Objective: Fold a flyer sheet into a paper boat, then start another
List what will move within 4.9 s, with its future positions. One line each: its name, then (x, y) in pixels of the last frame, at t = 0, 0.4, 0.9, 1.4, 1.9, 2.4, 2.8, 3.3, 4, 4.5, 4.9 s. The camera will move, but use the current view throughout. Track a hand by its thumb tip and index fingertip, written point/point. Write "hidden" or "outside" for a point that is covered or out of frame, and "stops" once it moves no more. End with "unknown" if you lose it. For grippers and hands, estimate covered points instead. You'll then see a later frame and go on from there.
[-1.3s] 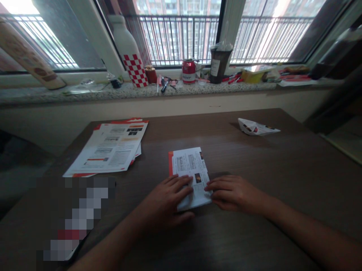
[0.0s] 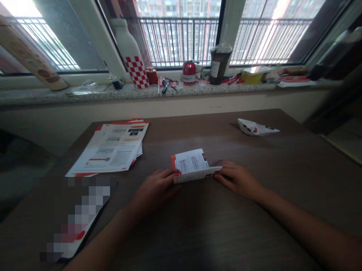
folded flyer sheet: (192, 167) (192, 167) (193, 167) (194, 169) (196, 175) (196, 180) stops
left hand: (176, 187)/(183, 180) (175, 184)/(181, 182) (178, 178)/(181, 178) (179, 177)/(174, 175) (180, 183)/(187, 171) (184, 176)/(188, 175) (184, 177)/(187, 172) (184, 176)/(185, 169) stops
right hand: (216, 178)/(210, 178) (216, 177)/(211, 177) (213, 175)/(215, 178) (212, 174)/(217, 175) (213, 179)/(205, 171) (210, 171)/(210, 171) (210, 171)/(208, 166) (210, 169)/(210, 165) stops

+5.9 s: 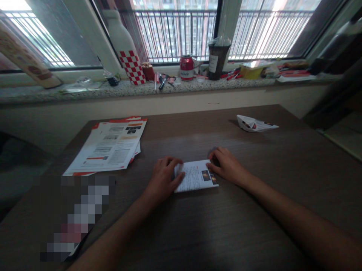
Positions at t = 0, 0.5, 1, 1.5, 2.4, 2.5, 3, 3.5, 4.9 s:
left hand: (182, 172)/(183, 165) (183, 173)/(186, 165) (182, 174)/(193, 170) (192, 180)/(195, 172) (193, 182)/(198, 171) (193, 183)/(198, 171) (195, 185)/(197, 171) (194, 186)/(197, 171) (182, 195)/(190, 179)
right hand: (209, 164)/(210, 160) (209, 164)/(209, 160) (207, 165)/(205, 164) (206, 165)/(206, 164) (201, 179)/(200, 169) (200, 183)/(200, 170) (199, 186)/(200, 169) (198, 186)/(200, 169) (201, 182)/(196, 166)

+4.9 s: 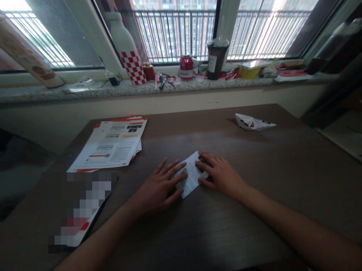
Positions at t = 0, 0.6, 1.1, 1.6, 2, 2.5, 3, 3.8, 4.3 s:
left hand: (182, 190)/(190, 176) (193, 191)/(203, 180) (193, 190)/(207, 181) (194, 190)/(207, 181) (192, 186)/(205, 177) (191, 185)/(204, 176) (191, 186)/(201, 173) (192, 187)/(195, 168) (191, 187)/(194, 167)
right hand: (201, 178)/(196, 163) (205, 166)/(206, 165) (205, 163)/(206, 164) (202, 153)/(204, 154) (202, 153)/(202, 153) (199, 150)/(200, 151) (201, 162)/(202, 160) (208, 185)/(208, 182) (198, 169)/(192, 154)

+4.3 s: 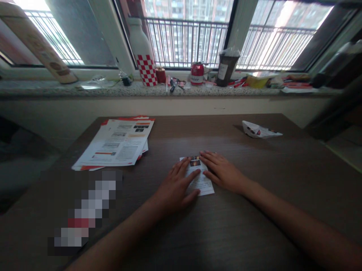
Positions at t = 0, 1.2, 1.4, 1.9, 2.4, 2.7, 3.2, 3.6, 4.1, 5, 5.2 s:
folded flyer sheet: (197, 175) (197, 175) (197, 173) (197, 167) (198, 168) (197, 169) (194, 174) (188, 167) (187, 168) (187, 163) (187, 163)
left hand: (197, 191)/(200, 171) (191, 181)/(193, 166) (189, 180)/(191, 165) (185, 180)/(191, 167) (181, 179)/(188, 173) (180, 171)/(184, 171) (174, 167)/(174, 167) (168, 160)/(169, 153) (173, 165)/(170, 155) (188, 183)/(193, 168) (189, 184)/(194, 170)
right hand: (204, 173)/(199, 158) (205, 174)/(199, 157) (205, 177)/(199, 161) (206, 185)/(199, 170) (209, 181)/(201, 173) (210, 184)/(202, 170) (210, 172)/(211, 161) (210, 173)/(202, 172) (208, 181)/(204, 172) (212, 186)/(203, 172) (212, 184)/(203, 173)

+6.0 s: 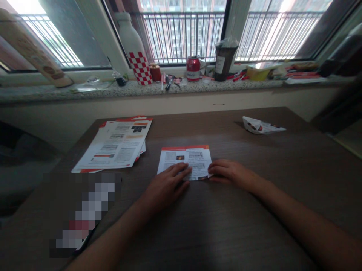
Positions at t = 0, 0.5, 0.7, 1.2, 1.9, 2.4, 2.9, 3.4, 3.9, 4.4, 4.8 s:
folded flyer sheet: (186, 163) (187, 163) (188, 164) (188, 164) (189, 163) (191, 164) (195, 168) (195, 168) (194, 167) (193, 166) (192, 165)
left hand: (186, 183)/(193, 170) (184, 181)/(189, 172) (183, 183)/(188, 171) (176, 184)/(185, 168) (177, 184)/(185, 167) (178, 182)/(188, 169) (182, 186)/(193, 175) (182, 187)/(193, 175) (183, 187)/(193, 175) (195, 204)/(205, 182) (196, 204)/(205, 181)
right hand: (212, 179)/(207, 177) (215, 174)/(207, 173) (214, 176)/(207, 175) (215, 176)/(208, 175) (214, 176)/(208, 175) (214, 174)/(208, 173) (207, 169)/(204, 165) (206, 176)/(201, 169) (206, 176)/(199, 166) stops

